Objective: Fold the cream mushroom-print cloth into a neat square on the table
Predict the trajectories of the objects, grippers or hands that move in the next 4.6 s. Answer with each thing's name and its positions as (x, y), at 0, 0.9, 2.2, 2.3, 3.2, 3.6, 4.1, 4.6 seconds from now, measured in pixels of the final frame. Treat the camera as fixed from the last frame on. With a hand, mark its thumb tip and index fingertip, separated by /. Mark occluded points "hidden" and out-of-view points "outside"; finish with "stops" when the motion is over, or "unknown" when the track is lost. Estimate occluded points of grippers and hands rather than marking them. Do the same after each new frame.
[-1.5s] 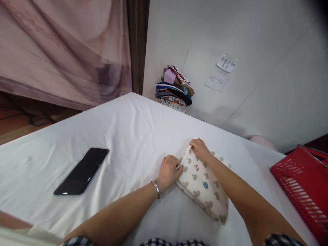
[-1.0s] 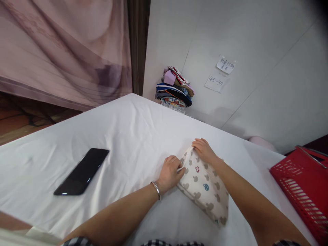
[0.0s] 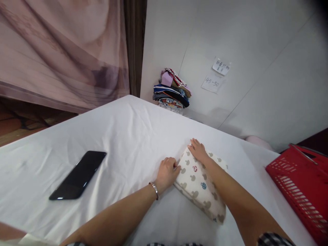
cream mushroom-print cloth: (202, 180) (201, 180) (204, 177) (204, 177) (211, 180) (209, 181) (212, 181) (211, 182)
left hand: (178, 167)/(177, 169) (178, 166)/(177, 169) (184, 171)/(181, 163) (185, 171)/(182, 163) (190, 187)/(189, 181) (187, 181)/(189, 181) (186, 178)/(186, 178) (184, 180)/(187, 178)
right hand: (189, 146)/(190, 141) (190, 149)/(194, 143) (217, 223)/(226, 204) (215, 218)/(225, 201) (237, 218)/(237, 202) (216, 196)/(212, 190) (190, 176)/(193, 179) (189, 176)/(190, 179)

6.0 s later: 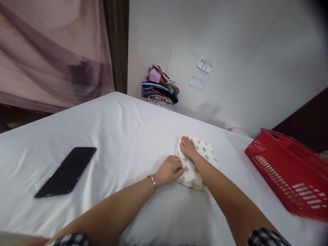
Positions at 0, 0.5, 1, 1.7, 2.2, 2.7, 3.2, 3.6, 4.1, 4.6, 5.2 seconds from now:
left hand: (186, 170)/(182, 174) (183, 169)/(180, 173) (184, 173)/(182, 175) (187, 182)/(184, 183) (185, 179)/(182, 180) (178, 169)/(179, 170) (183, 185)/(180, 186) (186, 180)/(179, 182) (178, 178)/(179, 179) (184, 177)/(183, 178) (187, 172)/(187, 175)
right hand: (181, 144)/(179, 139) (208, 145)/(214, 145) (197, 137)/(202, 134) (173, 142)/(173, 136) (177, 154)/(174, 148) (200, 181)/(196, 172) (189, 182)/(183, 174) (192, 180)/(186, 172) (191, 183)/(184, 177) (210, 171)/(208, 164) (211, 167)/(209, 161)

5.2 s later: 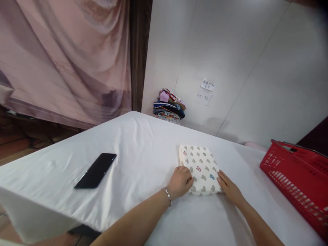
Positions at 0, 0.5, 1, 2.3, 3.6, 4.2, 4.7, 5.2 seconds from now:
cream mushroom-print cloth: (199, 169) (198, 169) (198, 169) (202, 171) (194, 184) (196, 182) (196, 184) (194, 182)
left hand: (192, 179)/(192, 183) (192, 180)/(191, 182) (192, 180)/(190, 184) (191, 179)/(189, 183) (173, 167)/(171, 159) (176, 178)/(177, 171) (163, 179)/(161, 166) (160, 166)/(162, 155)
right hand: (218, 178)/(216, 173) (200, 166)/(199, 161) (184, 154)/(184, 149) (209, 150)/(211, 151) (206, 226)/(204, 232) (203, 188)/(201, 177) (195, 233)/(192, 206) (190, 221)/(185, 201)

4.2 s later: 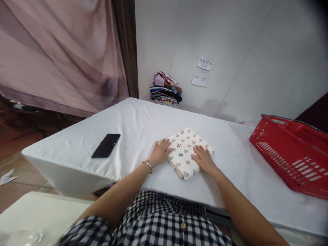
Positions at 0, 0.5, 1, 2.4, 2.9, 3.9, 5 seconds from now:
cream mushroom-print cloth: (188, 152) (187, 152) (186, 151) (183, 148) (180, 151) (181, 150) (172, 108)
left hand: (171, 149)/(172, 144) (160, 151)/(159, 142) (158, 141)/(158, 133) (155, 134)/(155, 132) (157, 137)/(156, 133) (160, 136)/(156, 131) (151, 115)/(155, 98)
right hand: (193, 155)/(193, 149) (185, 182)/(183, 166) (181, 176)/(178, 164) (157, 155)/(158, 144) (179, 140)/(180, 134) unknown

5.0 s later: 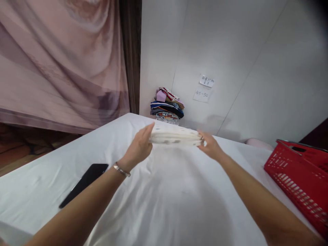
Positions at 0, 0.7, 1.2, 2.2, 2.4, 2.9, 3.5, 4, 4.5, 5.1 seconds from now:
cream mushroom-print cloth: (175, 135) (171, 158) (171, 158) (172, 158) (172, 157) (172, 158) (172, 158) (191, 167) (193, 168) (193, 170)
left hand: (149, 144)/(155, 125) (154, 173)/(156, 171) (157, 170)/(159, 169) (163, 167)/(163, 171) (163, 167)/(163, 170) (162, 170)/(162, 173) (153, 158)/(147, 153) (171, 160)/(169, 153) (182, 175)/(183, 173) (182, 176)/(182, 180)
right hand: (198, 146)/(196, 132) (204, 167)/(201, 166) (193, 165)/(196, 171) (185, 171)/(182, 169) (187, 171)/(184, 168) (190, 173)/(186, 172) (191, 160)/(195, 155) (208, 174)/(214, 166) (203, 186)/(200, 183) (203, 186)/(199, 185)

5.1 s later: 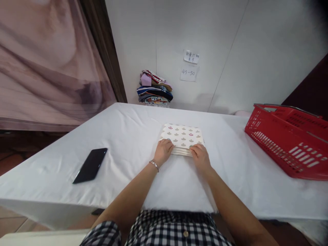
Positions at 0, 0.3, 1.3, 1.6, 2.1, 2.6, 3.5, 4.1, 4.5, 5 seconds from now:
right hand: (192, 149)/(188, 150) (190, 152)/(187, 151) (190, 150)/(188, 151) (190, 149)/(189, 152) (190, 148)/(189, 152) (188, 151)/(186, 150) (189, 149)/(187, 149) (188, 149)/(186, 149) (188, 151)/(185, 149) (185, 152)/(184, 150)

